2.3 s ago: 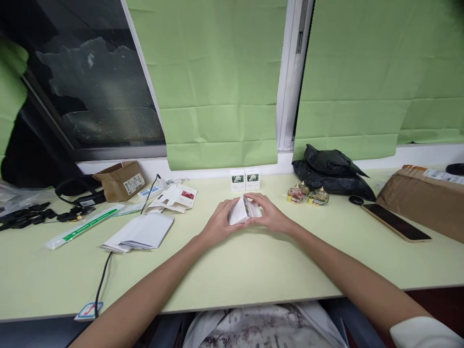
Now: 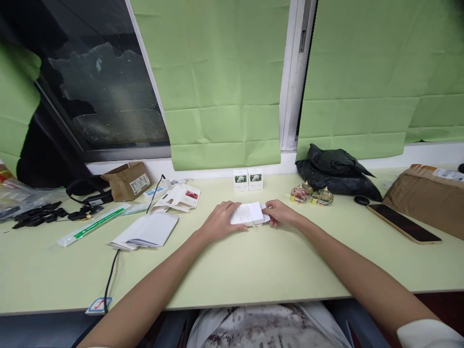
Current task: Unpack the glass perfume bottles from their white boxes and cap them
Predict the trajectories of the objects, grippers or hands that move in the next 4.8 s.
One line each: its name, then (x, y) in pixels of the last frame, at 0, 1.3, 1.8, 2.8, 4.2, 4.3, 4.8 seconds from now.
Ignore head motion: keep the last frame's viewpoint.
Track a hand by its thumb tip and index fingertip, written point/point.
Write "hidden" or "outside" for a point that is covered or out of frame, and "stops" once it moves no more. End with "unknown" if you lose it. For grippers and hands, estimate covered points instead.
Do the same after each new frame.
white perfume box with red flower print: (246, 214) (230, 203) (231, 199) (234, 199) (235, 201) (236, 202) (238, 203)
white cardboard inner liner: (265, 216) (264, 208) (270, 204) (270, 204) (270, 204) (270, 204) hidden
left hand: (248, 230)/(244, 205) (229, 198)/(234, 200) (226, 194)/(238, 194) (234, 203)/(242, 198) (233, 202)/(236, 196) stops
right hand: (262, 213)/(264, 215) (279, 199)/(280, 200) (249, 208)/(251, 215) (252, 205)/(248, 208) (253, 204)/(252, 206) (253, 204)/(257, 205) (257, 204)/(258, 206)

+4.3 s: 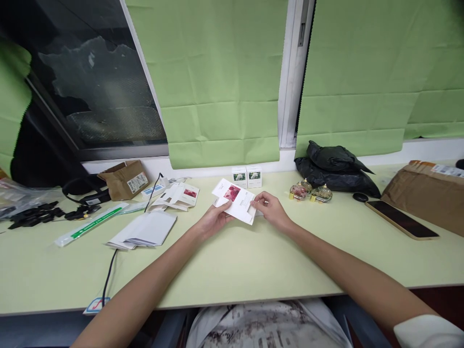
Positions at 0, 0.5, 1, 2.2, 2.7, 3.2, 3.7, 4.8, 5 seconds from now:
white perfume box with red flower print: (235, 200) (237, 201) (243, 201) (243, 197) (244, 200) (246, 205) (246, 210) (247, 201) (238, 198)
left hand: (233, 202)/(236, 195) (232, 202)/(236, 196) (237, 206)/(242, 203) (236, 205)/(238, 197) (235, 204)/(238, 197) (235, 204)/(239, 199) (232, 201)/(237, 203) (240, 211)/(239, 204) (232, 207)/(234, 200)
right hand: (252, 202)/(256, 203) (256, 202)/(257, 204) (256, 197)/(256, 196) (256, 202)/(254, 202) (257, 201)/(258, 205) (257, 200)/(258, 202) (258, 200)/(262, 206) (260, 195)/(263, 197) (262, 196)/(262, 194)

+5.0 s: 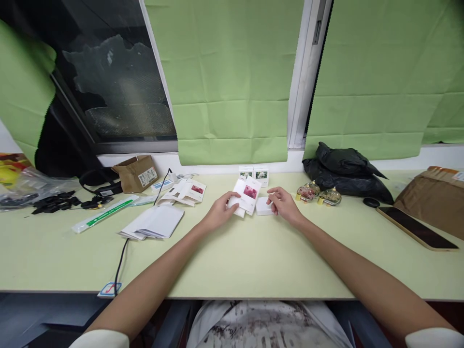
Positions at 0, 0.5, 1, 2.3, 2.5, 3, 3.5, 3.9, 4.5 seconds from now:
white perfume box with red flower print: (246, 195) (202, 184) (202, 190) stops
white cardboard inner liner: (264, 206) (264, 206) (264, 206) (265, 204) (266, 206) (269, 225) (263, 215) (241, 200) (247, 212)
round glass perfume bottle with pink petals: hidden hidden hidden hidden hidden (258, 206) (264, 201) (272, 200) hidden
left hand: (239, 204)/(240, 198) (201, 196)/(207, 190) (199, 197)/(205, 189) (247, 216)/(246, 200) (253, 221)/(251, 199) (259, 235)/(256, 227) (254, 221)/(254, 222) (232, 193)/(232, 196) (240, 208)/(239, 202)
right hand: (268, 195)/(269, 194) (269, 196)/(267, 196) (268, 196)/(267, 197) (273, 198)/(270, 194) (277, 189)/(273, 190) (260, 214)/(258, 197) (263, 206)/(264, 190) (269, 205)/(273, 191) (262, 210)/(256, 199)

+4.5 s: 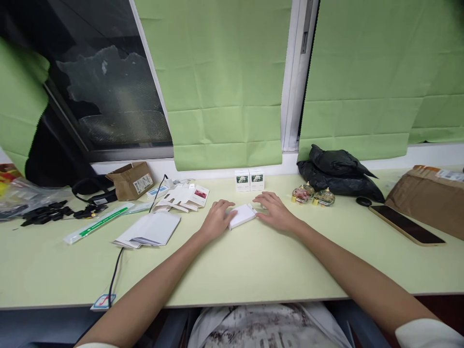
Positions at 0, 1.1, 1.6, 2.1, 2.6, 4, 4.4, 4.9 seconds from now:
white cardboard inner liner: (242, 216) (252, 203) (246, 208) (243, 218) (238, 220) (168, 226) stops
round glass perfume bottle with pink petals: hidden (269, 202) (269, 202) (269, 202) (269, 202) (268, 203) (258, 206) (252, 218)
gold perfume cap: hidden (280, 206) (280, 206) (280, 206) (280, 206) hidden (269, 205) (256, 205)
left hand: (237, 212)/(235, 206) (244, 216)/(249, 201) (240, 206)/(239, 199) (248, 215)/(252, 216) (239, 214)/(238, 211) (245, 217)/(247, 209) (251, 222)/(250, 203) (259, 226)/(257, 216)
right hand: (258, 214)/(253, 202) (253, 205)/(253, 209) (254, 205)/(252, 208) (250, 211)/(253, 214) (249, 214)/(255, 219) (270, 210)/(276, 205) (268, 205)/(267, 205) (253, 209)/(256, 211)

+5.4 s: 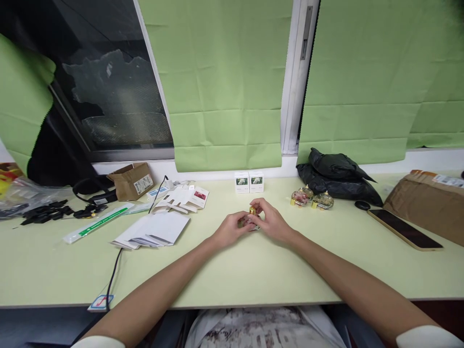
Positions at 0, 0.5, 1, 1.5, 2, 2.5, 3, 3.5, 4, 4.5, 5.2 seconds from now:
round glass perfume bottle with pink petals: (252, 222) (252, 221) (251, 220) (253, 221) (252, 220) (252, 221) (245, 220) (246, 218) (245, 214) (248, 215) (300, 200)
gold perfume cap: (252, 210) (252, 209) (253, 208) (263, 204) hidden hidden hidden (266, 211) stops
small gold spray nozzle: hidden hidden hidden (252, 211) (252, 210) (253, 210) (254, 210) (266, 198) hidden hidden (274, 213)
left hand: (256, 225)/(254, 224) (256, 226)/(255, 223) (257, 226)/(255, 220) (256, 226)/(256, 219) (256, 225)/(255, 220) (253, 222)/(253, 216) (246, 211)/(247, 213) (247, 212)/(248, 213) (244, 209)/(244, 209) (247, 212)/(245, 210) (243, 210)/(243, 205)
right hand: (253, 216)/(252, 206) (254, 214)/(251, 210) (254, 212)/(252, 209) (263, 206)/(260, 203) (263, 205)/(259, 201) (257, 209)/(251, 210) (257, 212)/(252, 213) (268, 204)/(264, 202) (275, 212)/(274, 214) (257, 207)/(256, 204) (299, 191)/(300, 192)

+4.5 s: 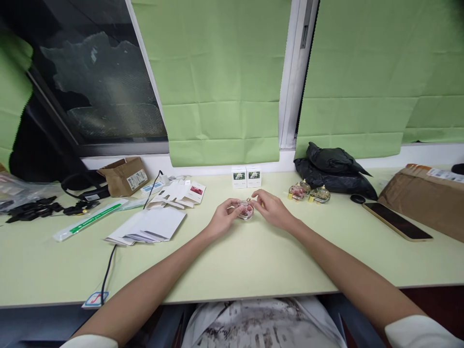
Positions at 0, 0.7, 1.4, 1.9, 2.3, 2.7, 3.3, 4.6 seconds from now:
round glass perfume bottle with pink petals: (245, 210) (297, 194) (314, 199) stops
gold perfume cap: (263, 206) (263, 206) (263, 206) (263, 206) (263, 206) (263, 206) (263, 206) (308, 205)
right hand: (254, 202)/(253, 199) (296, 186)/(297, 186) (312, 189)/(316, 188) (312, 186)/(317, 186) (275, 204)/(273, 203) (273, 204)/(272, 206) (264, 202)/(262, 204) (308, 200)/(305, 198)

